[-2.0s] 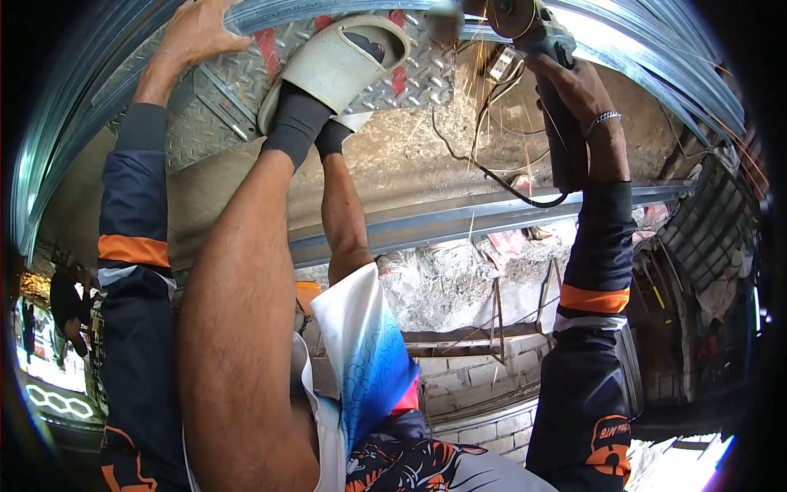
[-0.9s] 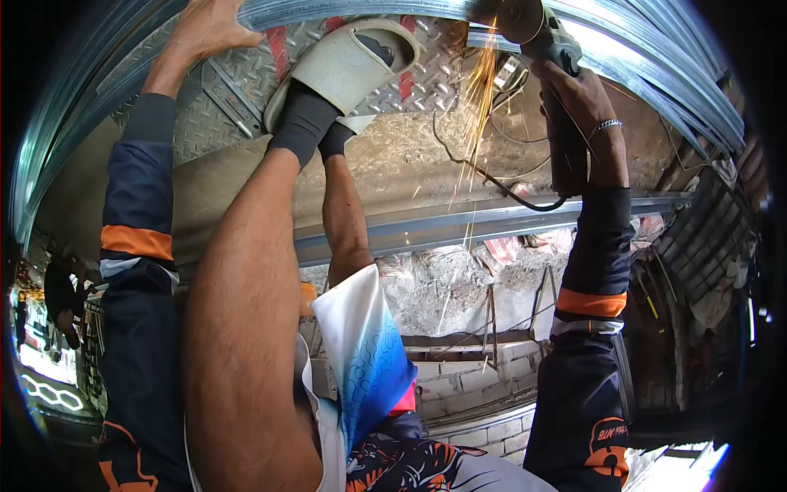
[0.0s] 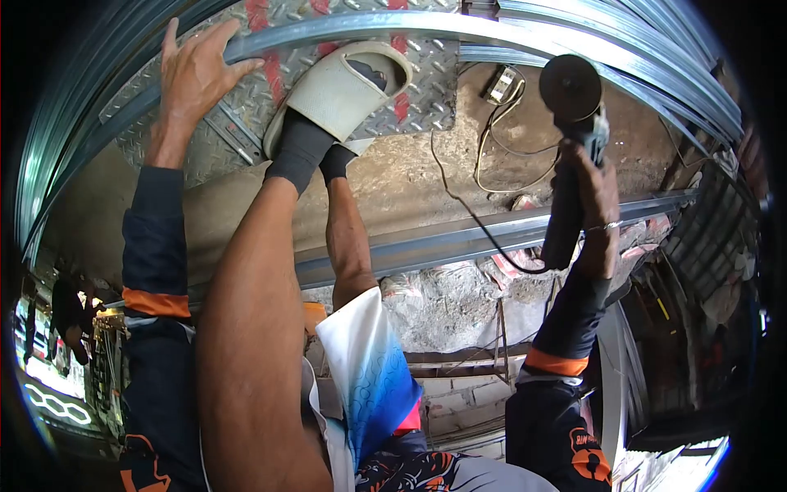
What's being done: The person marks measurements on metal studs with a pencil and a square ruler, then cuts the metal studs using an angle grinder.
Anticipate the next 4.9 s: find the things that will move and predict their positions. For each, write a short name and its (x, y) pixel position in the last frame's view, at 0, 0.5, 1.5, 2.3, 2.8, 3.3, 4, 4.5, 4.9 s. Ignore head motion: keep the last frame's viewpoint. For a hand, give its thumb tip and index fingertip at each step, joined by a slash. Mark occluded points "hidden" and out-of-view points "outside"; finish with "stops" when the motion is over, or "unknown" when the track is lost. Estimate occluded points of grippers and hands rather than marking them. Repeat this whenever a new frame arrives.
angle grinder: (575, 154) (551, 156) (543, 136) (544, 130) (548, 124) (548, 126) (551, 122) (545, 127) (550, 121)
long galvanized metal stud: (332, 27) (356, 29) (355, 38) (348, 41) stops
left hand: (250, 59)/(239, 20) (244, 61)/(254, 27) (242, 73)/(255, 37) (238, 75)/(253, 37) (237, 73)/(254, 35) (239, 66)/(258, 29) (244, 64)/(254, 48) (241, 65)/(260, 29) (244, 62)/(254, 45)
right hand: (566, 142)/(565, 156) (538, 155)/(540, 162) (527, 137)/(539, 142) (527, 131)/(543, 135) (531, 126)/(538, 130) (531, 127)/(539, 131) (533, 123)/(540, 130) (528, 128)/(537, 132) (533, 122)/(540, 124)

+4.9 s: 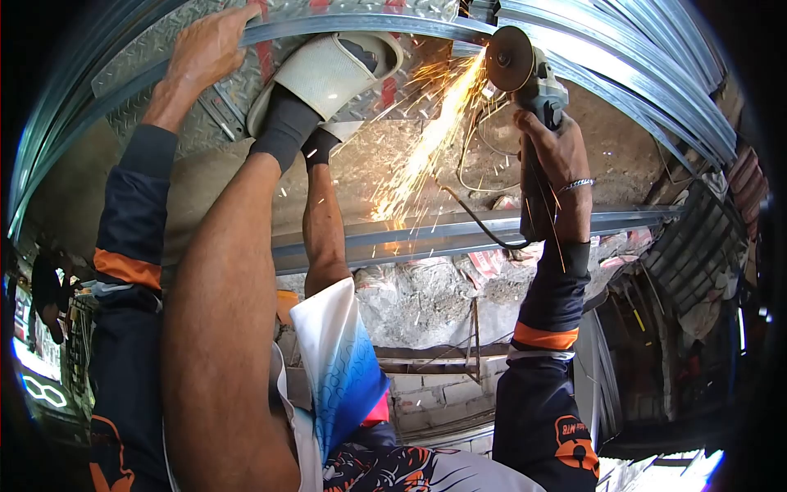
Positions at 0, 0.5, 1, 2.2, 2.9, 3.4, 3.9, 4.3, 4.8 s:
angle grinder: (539, 117) (538, 118) (542, 111) (536, 113) (566, 119) (528, 148) (529, 128) stops
long galvanized metal stud: (342, 23) (341, 24) (343, 22) (339, 23) (345, 19) (350, 10) (348, 13) (356, 13) (355, 14)
left hand: (238, 34)/(250, 18) (238, 31)/(248, 22) (235, 38)/(257, 5) (231, 37)/(259, 5) (233, 41)/(253, 5) (242, 33)/outside (258, 41)/(258, 1) (267, 39)/(260, 4) (266, 41)/(260, 2)
right hand: (521, 116)/(528, 120) (520, 117)/(527, 121) (523, 110)/(532, 119) (517, 112)/(527, 117) (550, 107)/(551, 120) (514, 145)/(516, 153) (516, 123)/(521, 135) (518, 129)/(523, 138) (521, 122)/(526, 134)

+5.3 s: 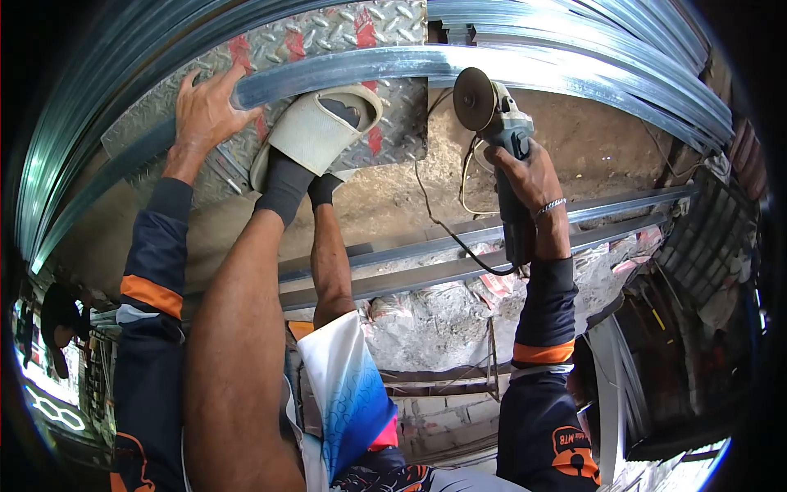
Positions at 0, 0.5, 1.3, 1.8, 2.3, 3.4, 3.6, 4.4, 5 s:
angle grinder: (508, 154) (510, 147) (511, 138) (516, 129) (514, 133) (518, 133) (520, 128) (521, 110) (517, 123)
right hand: (492, 152)/(506, 155) (492, 147)/(507, 151) (495, 141)/(504, 145) (499, 130)/(506, 135) (497, 135)/(509, 143) (498, 133)/(511, 143) (498, 128)/(511, 137) (500, 111)/(511, 123) (497, 125)/(510, 132)

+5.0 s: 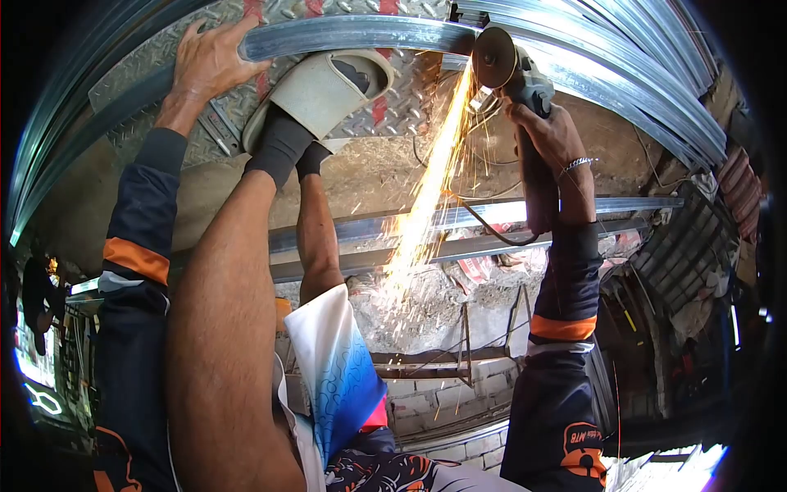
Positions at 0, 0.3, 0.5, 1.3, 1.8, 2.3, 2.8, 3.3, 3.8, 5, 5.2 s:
angle grinder: (529, 111) (534, 98) (527, 115) (527, 111) (524, 116) (519, 121) (523, 115) (520, 113) (523, 108) (548, 166) (529, 183)
right hand: (510, 110)/(519, 119) (516, 95)/(520, 108) (509, 111)/(516, 122) (508, 107)/(512, 114) (508, 112)/(513, 123) (503, 118)/(509, 124) (506, 112)/(512, 123) (503, 109)/(511, 115) (506, 106)/(511, 114) (540, 158)/(538, 168) (522, 174)/(519, 185)

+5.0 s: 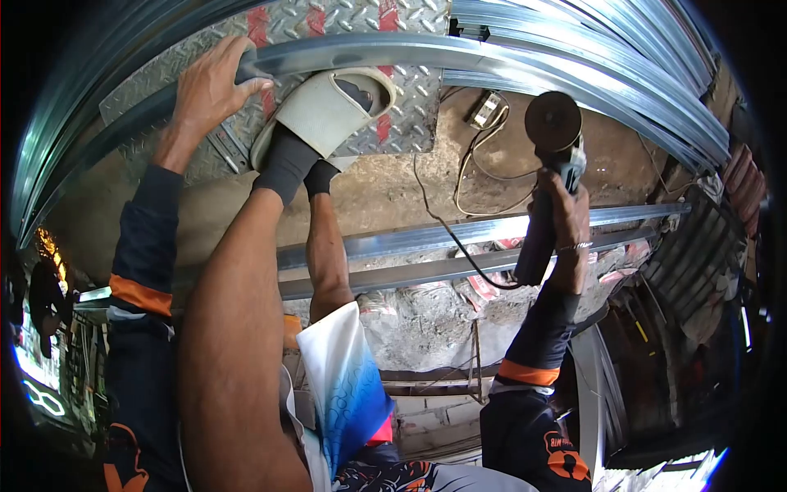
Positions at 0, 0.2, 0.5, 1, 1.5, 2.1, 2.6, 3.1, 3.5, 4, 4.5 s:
angle grinder: (551, 178) (533, 196) (526, 184) (531, 158) (532, 152) (541, 139) (542, 133) (541, 129) (537, 141) (538, 162) (522, 230)
left hand: (263, 79)/(253, 41) (259, 70)/(255, 38) (258, 67)/(265, 36) (269, 68)/(262, 41) (266, 69)/(262, 41) (268, 70)/(265, 40) (269, 67)/(265, 39) (267, 69)/(265, 40) (270, 67)/(265, 38) (254, 68)/(259, 37) (294, 73)/(283, 44)
right hand: (543, 170)/(542, 181) (525, 188)/(523, 199) (516, 181)/(517, 188) (517, 152)/(526, 158) (517, 147)/(526, 154) (526, 135)/(529, 141) (525, 128)/(528, 137) (525, 126)/(532, 133) (518, 139)/(526, 143) (529, 155)/(529, 166) (522, 221)/(512, 231)

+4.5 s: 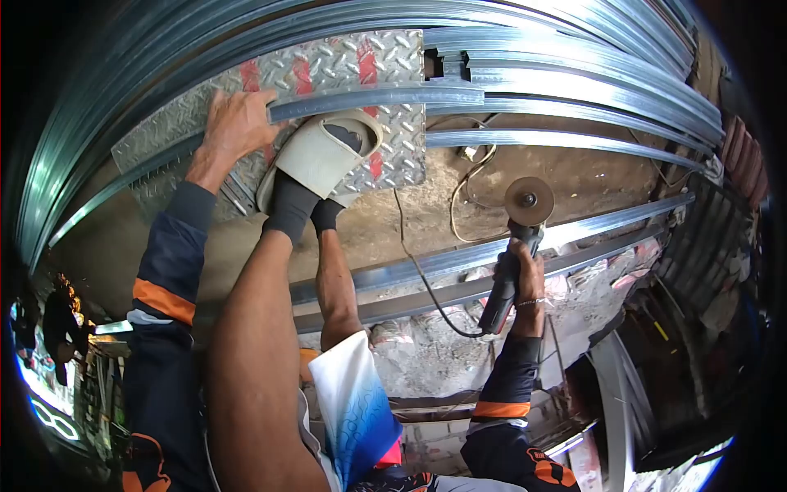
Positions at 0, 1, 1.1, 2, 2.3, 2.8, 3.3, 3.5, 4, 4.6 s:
angle grinder: (516, 248) (421, 227) (415, 222) (397, 188) (389, 190) (387, 190) (422, 198) (420, 200) (420, 206) (420, 206)
long galvanized metal stud: (332, 100) (424, 67) (431, 76) (372, 69) (332, 72) (329, 72) (277, 94) (267, 97) (385, 39) (714, 378)
dark gray metal stud: (455, 295) (455, 295) (455, 295) (455, 295) (455, 295) (455, 295) (455, 295) (455, 295) (455, 295) (556, 392)
left hand: (288, 122)/(275, 95) (441, 87)/(434, 52) (433, 94)/(434, 55) (317, 108)/(344, 61) (274, 118)/(295, 70) (242, 129)/(257, 84) (182, 151)/(181, 114) (176, 149)/(174, 114) (201, 159)/(197, 107) unknown
right hand: (514, 239)/(508, 250) (458, 232)/(430, 222) (451, 225)/(424, 216) (412, 190)/(411, 187) (399, 185)/(406, 194) (392, 194)/(397, 209) (449, 191)/(454, 190) (436, 205)/(441, 201) (437, 352)/(442, 351) (422, 378)/(419, 373)

